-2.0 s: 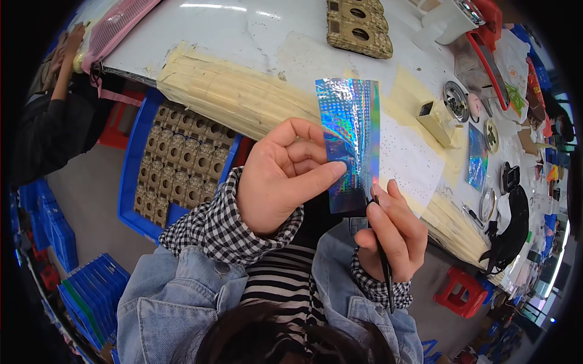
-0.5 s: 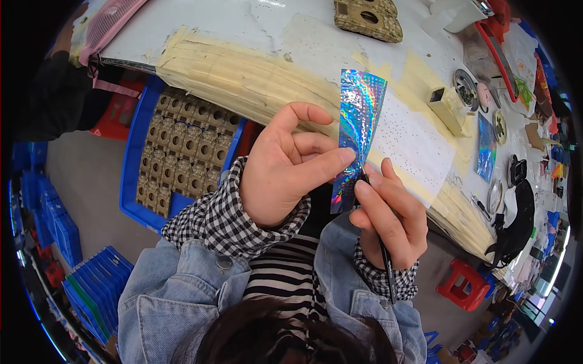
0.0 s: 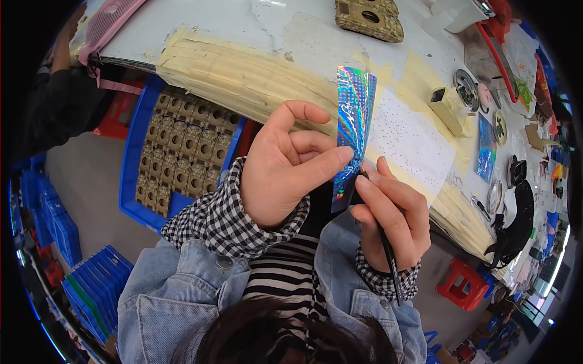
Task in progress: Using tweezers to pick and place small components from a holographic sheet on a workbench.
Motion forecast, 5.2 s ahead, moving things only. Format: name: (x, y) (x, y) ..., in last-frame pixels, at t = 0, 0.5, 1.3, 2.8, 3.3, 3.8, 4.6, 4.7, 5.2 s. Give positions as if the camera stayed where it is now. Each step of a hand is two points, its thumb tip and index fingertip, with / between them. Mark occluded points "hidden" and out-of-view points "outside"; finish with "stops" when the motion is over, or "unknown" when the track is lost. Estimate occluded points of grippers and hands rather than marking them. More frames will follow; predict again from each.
holographic sticker sheet: (353, 135) (358, 136) (359, 139) (355, 138) (356, 142) (301, 101) (301, 106) (304, 111) (361, 171)
black tweezers: (384, 241) (382, 239) (387, 241) (381, 243) (393, 240) (392, 209) (423, 206) (427, 210) (423, 216)
left hand: (341, 156)/(324, 119) (342, 155)/(325, 120) (342, 152)/(336, 121) (341, 151)/(330, 122) (339, 147)/(329, 121) (266, 95)/(259, 75) (271, 104)/(265, 80) (278, 111)/(272, 85) (351, 190)/(348, 146)
right hand: (344, 209)/(357, 181) (342, 212)/(357, 184) (345, 219)/(362, 187) (341, 213)/(354, 186) (352, 216)/(365, 185) (371, 171)/(384, 153) (401, 171)/(409, 158) (404, 176)/(415, 160) (398, 196)/(417, 195)

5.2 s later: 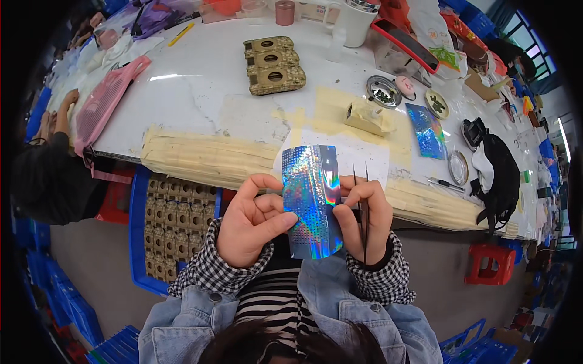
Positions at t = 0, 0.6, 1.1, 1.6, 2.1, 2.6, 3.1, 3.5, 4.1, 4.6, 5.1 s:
holographic sticker sheet: (312, 200) (372, 173) (351, 165) (347, 164) (367, 162) (433, 157) (284, 180) (242, 120) stops
black tweezers: (363, 215) (413, 207) (405, 201) (404, 198) (419, 197) (458, 200) (367, 209) (447, 182) (442, 12) (465, 35) (454, 35)
white and green printed bag: (435, 41) (435, 41) (435, 41) (435, 41) (435, 41) (435, 41) (435, 41) (435, 41) (439, 31) (450, 47) (443, 45)
left hand: (291, 214)/(281, 183) outside outside outside outside (244, 350)/(258, 346) (265, 185)/(271, 152) (213, 132)/(183, 107) (213, 131)/(179, 109) (210, 133)/(183, 111) (206, 130)/(187, 111)
right hand: (334, 207)/(350, 200) (380, 184)/(404, 193) (377, 180)/(397, 188) (373, 180)/(392, 185) (393, 177)/(412, 185) (445, 173)/(454, 183) (334, 204)/(355, 200) (452, 177)/(418, 150) (442, 14)/(430, 1) (461, 38)/(464, 42) (453, 37)/(460, 41)

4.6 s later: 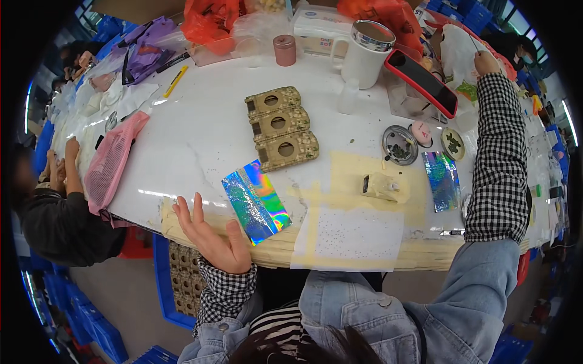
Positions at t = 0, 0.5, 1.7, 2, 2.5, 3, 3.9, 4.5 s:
black tweezers: (475, 46) (465, 50) (427, 18) (418, 12) (444, 18) (428, 17) (415, 16) (429, 13)
red plastic bag with black print: (387, 20) (387, 20) (374, 12) (393, 16) (407, 19) (395, 20) (386, 16) (394, 17)
right hand: (471, 52)/(475, 55) (465, 54)/(471, 56) (400, 26)/(404, 20) (412, 17)/(417, 16) (436, 23)/(439, 22) (428, 30)/(426, 27) (405, 26)/(403, 23) (418, 20)/(417, 21)

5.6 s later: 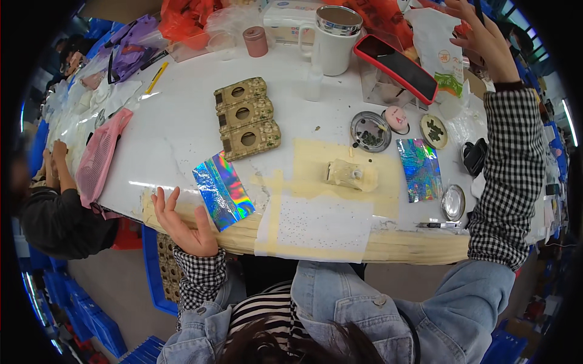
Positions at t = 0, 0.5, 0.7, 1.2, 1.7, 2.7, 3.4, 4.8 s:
black tweezers: (479, 13) (505, 314) (501, 330) (495, 317) (497, 311) (409, 0) (406, 1) hidden
red plastic bag with black print: (381, 18) (381, 18) (381, 18) (381, 18) (381, 18) (366, 2) outside (350, 1)
left hand: (199, 206)/(176, 190) (180, 244)/(168, 216) outside/(203, 355) outside outside (203, 262)/(202, 245) (218, 208)/(214, 199) (164, 204)/(185, 182)
right hand: (467, 9)/(452, 5) (507, 317)/(496, 274) (502, 334)/(497, 291) (499, 327)/(491, 281) (503, 321)/(492, 278) (406, 9)/(400, 6) (391, 8)/(389, 7) unknown

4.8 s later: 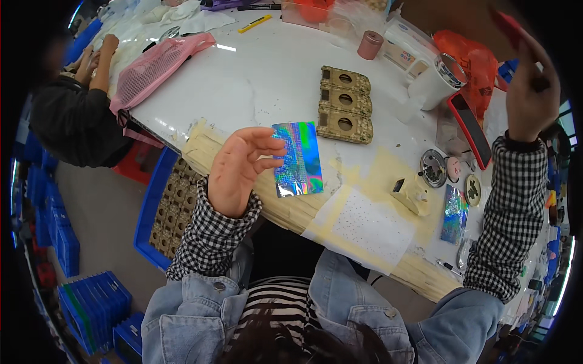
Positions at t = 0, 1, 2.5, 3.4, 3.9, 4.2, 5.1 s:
black tweezers: hidden (346, 309) (373, 309) (366, 307) (342, 300) (307, 274) (446, 312)
red snack packet: hidden (176, 109) (195, 91) (205, 99) (222, 103) (233, 100) (247, 87)
left hand: (238, 142)/(267, 132) (174, 108)/(179, 101) (217, 104)/(163, 84) (206, 141)/(204, 131) (233, 138)/(229, 135) (252, 137)/(249, 132) (239, 135)/(239, 123)

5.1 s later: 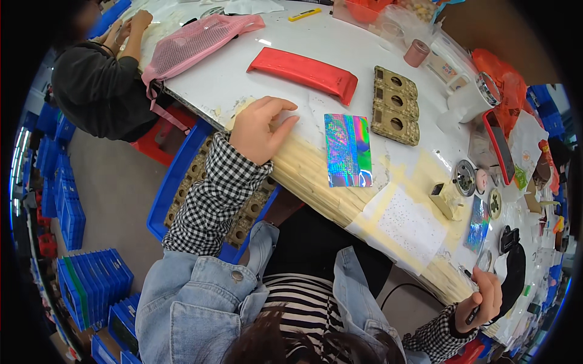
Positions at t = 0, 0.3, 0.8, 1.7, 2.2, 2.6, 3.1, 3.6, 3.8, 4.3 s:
holographic sticker sheet: (348, 150) (348, 150) (348, 150) (343, 149) (334, 141) (336, 139) (358, 151) (389, 200) (392, 208) (397, 206)
black tweezers: (474, 311) (480, 327) (480, 319) (465, 320) (460, 319) (455, 318) (439, 294) (441, 266) (428, 254) (428, 247)
red snack packet: (304, 71) (311, 71) (314, 63) stops
left hand: (290, 118)/(290, 107) (291, 89)/(291, 77) (307, 121)/(300, 114) (342, 154)/(324, 104) (331, 141)/(311, 97) (332, 138)/(329, 99) (357, 154)/(360, 135) (387, 198)/(395, 169) (392, 209)/(404, 178) (389, 224)/(396, 185)
right hand: (477, 293)/(480, 268) (487, 318)/(486, 293) (487, 313)/(484, 282) (469, 323)/(465, 284) (461, 322)/(458, 284) (459, 319)/(453, 282) (455, 338)/(447, 276) (438, 270)/(425, 248) (402, 239)/(417, 244) (401, 230)/(419, 236)

